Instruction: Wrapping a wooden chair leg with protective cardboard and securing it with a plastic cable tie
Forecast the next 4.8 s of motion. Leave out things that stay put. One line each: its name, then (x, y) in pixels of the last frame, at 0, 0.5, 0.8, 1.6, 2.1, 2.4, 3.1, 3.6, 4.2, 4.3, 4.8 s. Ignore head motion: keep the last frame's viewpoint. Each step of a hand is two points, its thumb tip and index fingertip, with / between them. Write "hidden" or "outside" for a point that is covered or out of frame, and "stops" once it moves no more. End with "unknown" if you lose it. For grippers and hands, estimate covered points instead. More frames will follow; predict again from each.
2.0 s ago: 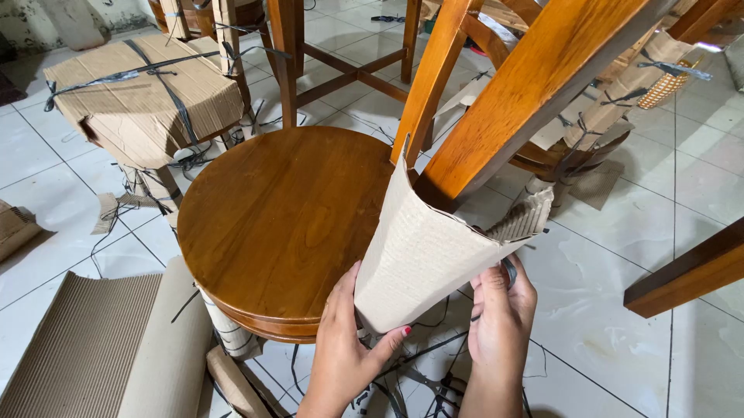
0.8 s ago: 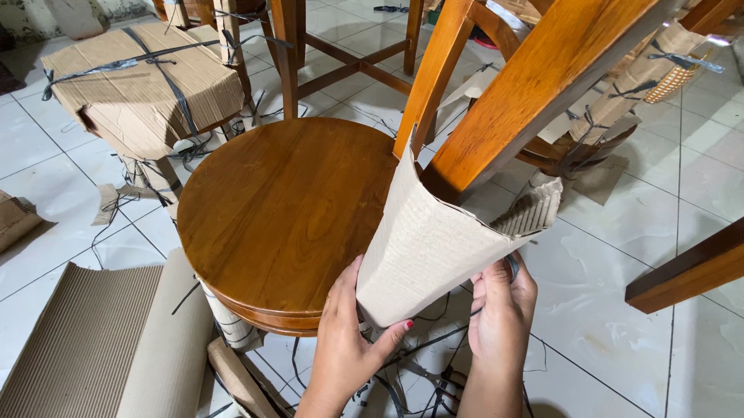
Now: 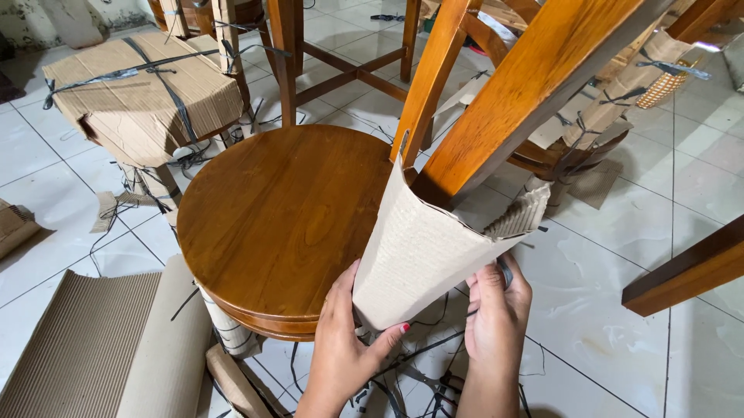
corrugated cardboard sleeve: (425, 252) (428, 241) (429, 229) (433, 224) (432, 226) (425, 228) (423, 232) (417, 227) (424, 214) stops
black plastic tie: (505, 272) (503, 270) (497, 268) (414, 218) (369, 191) (355, 220) (330, 269) (352, 299) (417, 283) (411, 286) (402, 297)
left hand: (408, 329)/(358, 266) (402, 317)/(361, 263) (402, 306)/(364, 258) (406, 285)/(392, 257) (413, 294)/(379, 229) (406, 296)/(382, 255) (361, 252)/(375, 233) (372, 293)/(375, 290) (407, 299)/(408, 291) (408, 307)/(412, 290) (405, 298)/(408, 296)
right hand: (484, 265)/(478, 240) (488, 259)/(488, 239) (470, 260)/(495, 235) (389, 278)/(409, 245) (391, 281)/(398, 224) (470, 247)/(466, 240) (426, 268)/(432, 250) (426, 272)/(422, 253) (411, 315)/(417, 310) (412, 314)/(415, 312) (411, 316)/(410, 301)

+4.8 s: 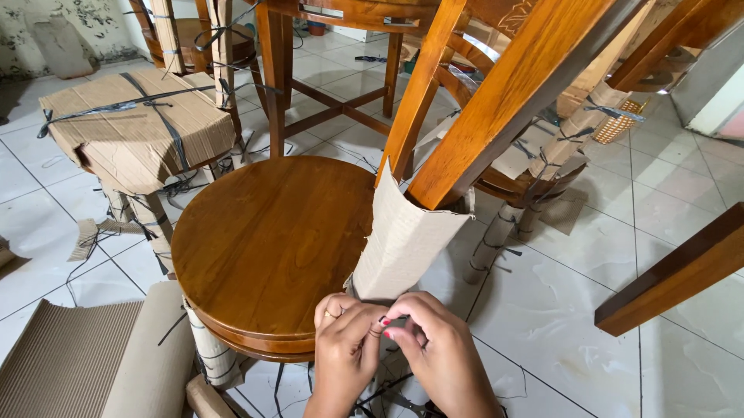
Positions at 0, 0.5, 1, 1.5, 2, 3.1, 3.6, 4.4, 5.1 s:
black plastic tie: (384, 318) (380, 307) (379, 318) (378, 316) (382, 319) (382, 312) (383, 310) (394, 311) (393, 306)
left hand: (386, 319)/(389, 317) (375, 311)/(375, 302) (364, 336)/(367, 323) (389, 333)/(393, 342) (385, 345)/(377, 354) (380, 341)/(376, 343) (401, 333)/(394, 345) (392, 333)/(396, 329) (391, 321)/(389, 314)
right hand: (392, 337)/(391, 321) (386, 327)/(380, 315) (398, 331)/(390, 327) (396, 326)/(391, 330) (401, 318)/(397, 315) (406, 301)/(408, 304) (422, 299)/(416, 295) (407, 308)/(407, 295) (408, 307)/(410, 298)

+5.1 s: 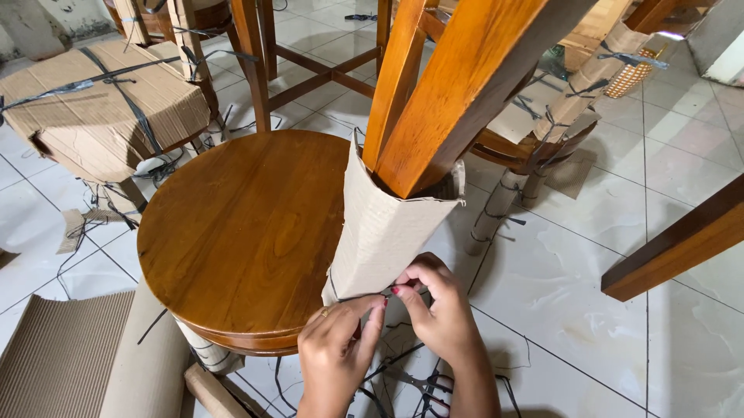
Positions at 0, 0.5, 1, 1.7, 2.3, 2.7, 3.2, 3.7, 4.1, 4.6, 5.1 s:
black plastic tie: (381, 293) (378, 294) (376, 296) (374, 297) (376, 298) (372, 302) (361, 306) (356, 309) stops
left hand: (379, 310)/(376, 303) (377, 311)/(375, 301) (379, 313)/(380, 303) (380, 314)/(379, 303) (381, 317)/(381, 311) (383, 321)/(378, 313) (380, 323)/(373, 315) (380, 327)/(375, 312) (380, 326)/(374, 315) stops
right hand: (399, 293)/(400, 283) (395, 300)/(394, 294) (389, 304)/(395, 301) (382, 307)/(387, 299) (380, 310)/(390, 298) (375, 314)/(388, 306) (374, 314)/(377, 302) (373, 312)/(373, 300) (373, 312)/(373, 303) (372, 315)/(371, 303) (372, 319)/(369, 298)

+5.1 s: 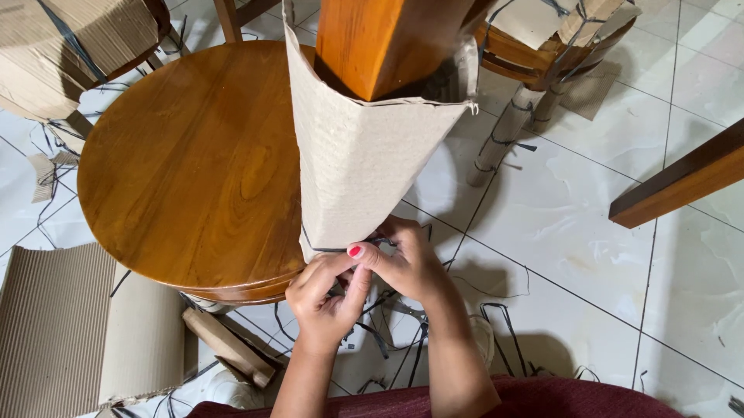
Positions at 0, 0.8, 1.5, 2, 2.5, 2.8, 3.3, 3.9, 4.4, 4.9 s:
black plastic tie: (337, 250) (338, 249) (346, 246) (360, 242) (357, 242) (359, 239) (368, 245) (343, 234) (346, 245) (350, 241)
left hand: (365, 265)/(357, 254) (364, 263)/(357, 255) (366, 262)/(364, 253) (352, 261)/(356, 265) (330, 267)/(340, 253) (344, 262)/(358, 250) (359, 255)/(358, 256) (340, 269)/(354, 247) (348, 264)/(352, 245) (345, 256)/(352, 249)
right hand: (355, 254)/(352, 233) (358, 253)/(352, 235) (371, 243)/(361, 222) (376, 228)/(373, 211) (380, 230)/(383, 211) (384, 235)/(382, 220) (386, 252)/(380, 242) (351, 266)/(351, 261) (348, 254)/(352, 246) (358, 251)/(361, 242)

